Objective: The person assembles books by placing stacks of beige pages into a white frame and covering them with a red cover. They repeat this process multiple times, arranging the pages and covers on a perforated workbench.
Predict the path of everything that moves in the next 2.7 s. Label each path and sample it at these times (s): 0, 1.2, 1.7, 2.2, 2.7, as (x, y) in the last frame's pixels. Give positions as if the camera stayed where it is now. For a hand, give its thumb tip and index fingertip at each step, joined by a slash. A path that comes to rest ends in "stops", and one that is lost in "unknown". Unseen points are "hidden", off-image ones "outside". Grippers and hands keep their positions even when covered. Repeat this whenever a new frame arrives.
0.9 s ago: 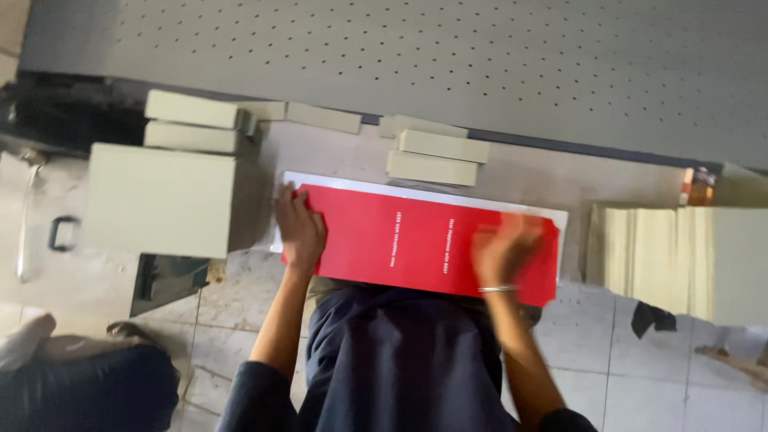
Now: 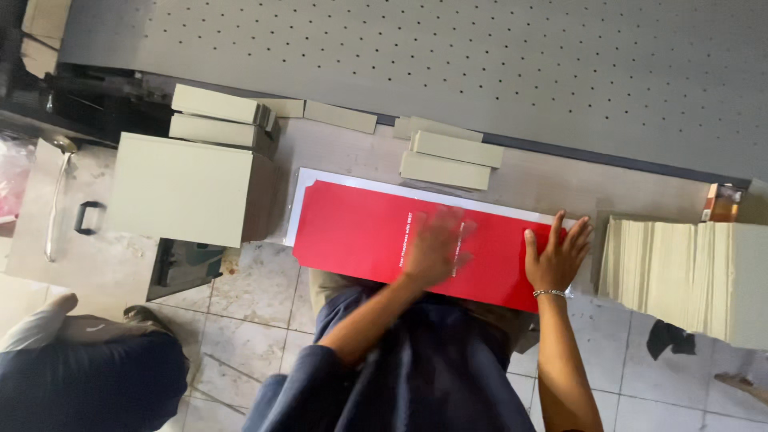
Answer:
red book cover with board lining: (422, 246) (428, 243) (439, 225) (466, 193) (458, 16)
left hand: (471, 253)/(466, 226) (407, 282)/(429, 267) (350, 228)/(362, 222) (300, 166)/(290, 154) (370, 29)/(339, 11)
right hand: (526, 232)/(563, 210) (439, 287)/(426, 256) (527, 259)/(513, 246) (613, 211)/(636, 206) (615, 61)/(651, 56)

